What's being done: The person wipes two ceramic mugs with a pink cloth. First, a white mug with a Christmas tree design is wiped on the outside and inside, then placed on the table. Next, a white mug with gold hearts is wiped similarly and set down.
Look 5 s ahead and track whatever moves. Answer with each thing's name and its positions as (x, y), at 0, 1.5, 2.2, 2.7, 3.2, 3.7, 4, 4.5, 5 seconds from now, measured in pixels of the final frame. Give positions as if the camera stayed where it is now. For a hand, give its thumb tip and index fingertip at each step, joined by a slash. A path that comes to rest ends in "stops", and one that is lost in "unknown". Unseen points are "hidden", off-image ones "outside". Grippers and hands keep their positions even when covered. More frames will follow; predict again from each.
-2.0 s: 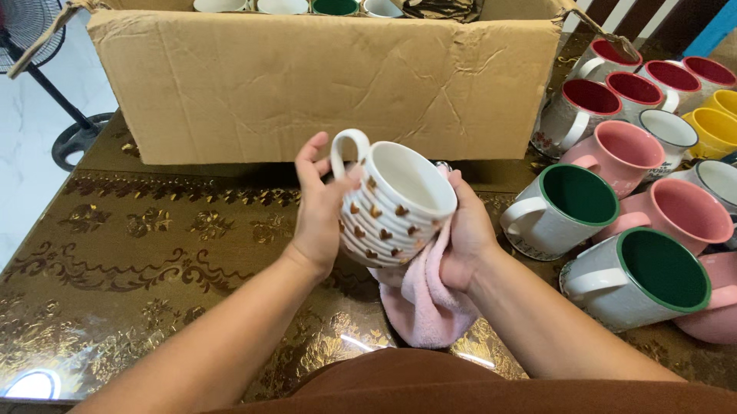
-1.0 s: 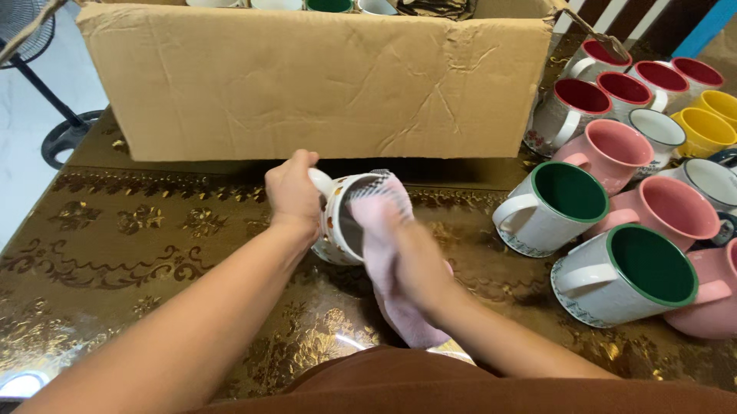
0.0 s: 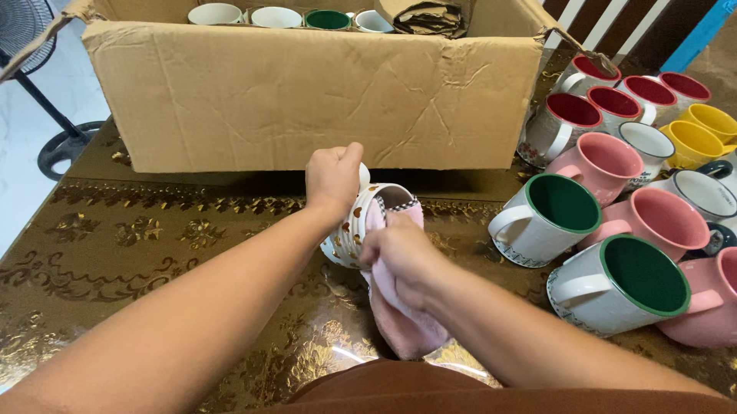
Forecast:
white mug with gold hearts: (364, 223) (350, 222) (337, 235) (347, 223) (332, 226) (330, 227) (317, 238) (328, 227) (331, 230)
pink cloth: (401, 287) (481, 255) (412, 256) (412, 264) (394, 257) (392, 268) (381, 267) (394, 267) (371, 306)
left hand: (355, 146)/(348, 177) (322, 149)/(318, 174) (362, 167)/(331, 162) (360, 198)/(336, 136) (341, 197)/(318, 139) (337, 195)/(326, 141) (339, 202)/(334, 145) (339, 200)/(333, 148) (339, 202)/(338, 149)
right hand: (362, 251)/(357, 236) (540, 199)/(530, 190) (349, 294)/(345, 245) (338, 273)/(343, 250) (354, 280)/(352, 265) (341, 296)/(322, 243) (369, 272)/(339, 246) (344, 284)/(322, 252) (345, 300)/(320, 252)

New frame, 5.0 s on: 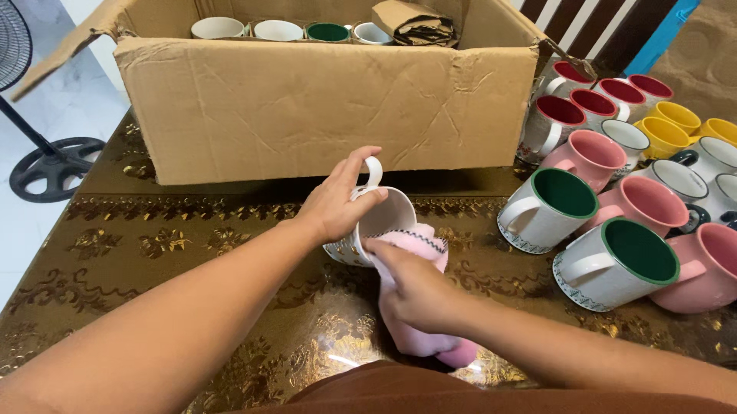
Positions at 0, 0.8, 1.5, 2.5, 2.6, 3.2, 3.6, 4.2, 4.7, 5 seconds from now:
pink cloth: (417, 290) (427, 283) (423, 288) (424, 294) (425, 294) (432, 278) (432, 293) (427, 298) (425, 287) (429, 297)
left hand: (383, 196)/(376, 149) (387, 203)/(381, 155) (386, 198)/(385, 151) (362, 279)/(355, 188) (361, 278)/(360, 191) (359, 278)/(363, 186) (358, 281)/(368, 189) (354, 279)/(363, 186) (352, 278)/(367, 180) (361, 285)/(354, 183)
right hand: (392, 287)/(364, 244) (387, 278)/(360, 253) (396, 273)/(366, 252) (356, 279)/(368, 263) (359, 284)/(368, 265) (406, 254)/(388, 235) (392, 278)/(367, 266) (375, 284)/(350, 234) (401, 267)/(379, 258) (378, 279)/(381, 264)

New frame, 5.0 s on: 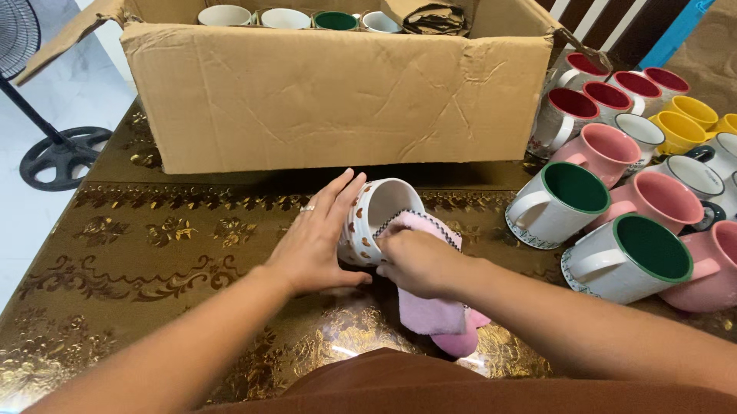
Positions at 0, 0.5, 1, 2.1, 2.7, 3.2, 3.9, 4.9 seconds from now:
white mug with gold hearts: (378, 219) (378, 227) (369, 224) (375, 212) (369, 224) (383, 231) (405, 229) (375, 213)
pink cloth: (433, 293) (427, 302) (430, 302) (406, 300) (415, 295) (445, 295) (464, 271) (421, 236)
left hand: (365, 280)/(360, 177) (360, 276)/(370, 184) (358, 274)/(374, 180) (366, 264)/(353, 176) (373, 233)/(357, 180) (377, 203)/(413, 232) (358, 187)/(377, 193) (339, 182)/(343, 190)
right hand: (382, 274)/(385, 260) (385, 283)/(368, 263) (417, 274)/(376, 236) (350, 238)/(349, 215) (377, 216)/(371, 205) (425, 151)/(404, 180) (476, 142)/(467, 163) (393, 189)/(405, 160)

